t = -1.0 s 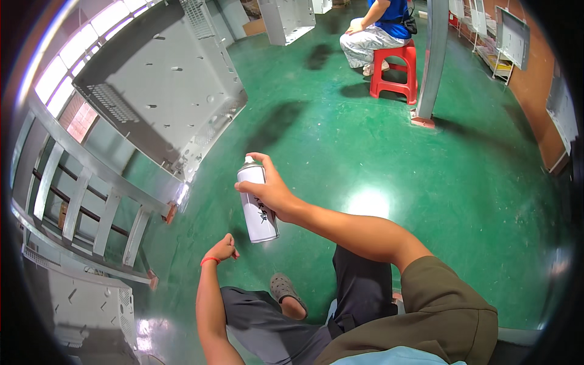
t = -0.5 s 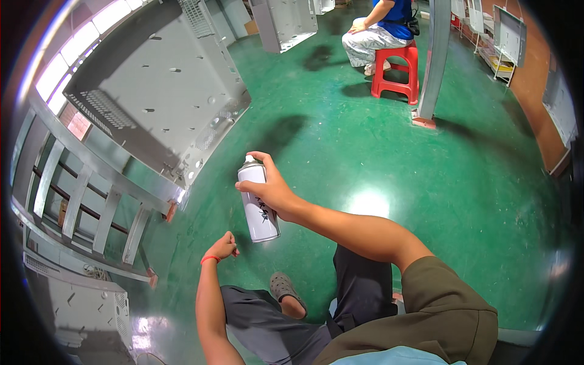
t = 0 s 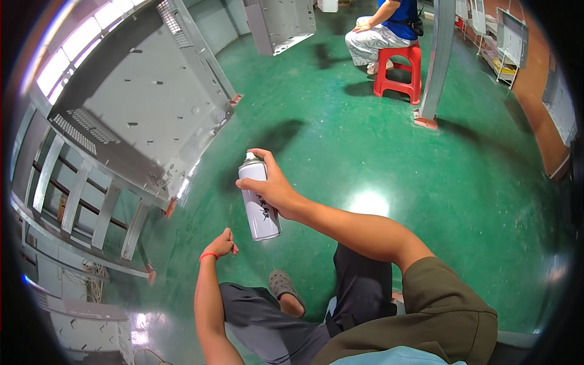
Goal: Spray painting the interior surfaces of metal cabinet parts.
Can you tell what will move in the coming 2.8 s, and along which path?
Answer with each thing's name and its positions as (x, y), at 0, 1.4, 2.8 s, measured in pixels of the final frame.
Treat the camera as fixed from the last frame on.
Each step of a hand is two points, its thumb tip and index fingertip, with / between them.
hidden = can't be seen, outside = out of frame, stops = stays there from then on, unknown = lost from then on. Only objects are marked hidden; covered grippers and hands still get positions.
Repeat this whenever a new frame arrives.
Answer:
white spray paint can: (259, 199) (269, 163) (152, 78)
left hand: (231, 244)/(230, 239) (210, 182)/(189, 165) (223, 176)/(195, 161)
right hand: (238, 183)/(249, 153) (252, 152)/(259, 122) (136, 82)/(138, 38)

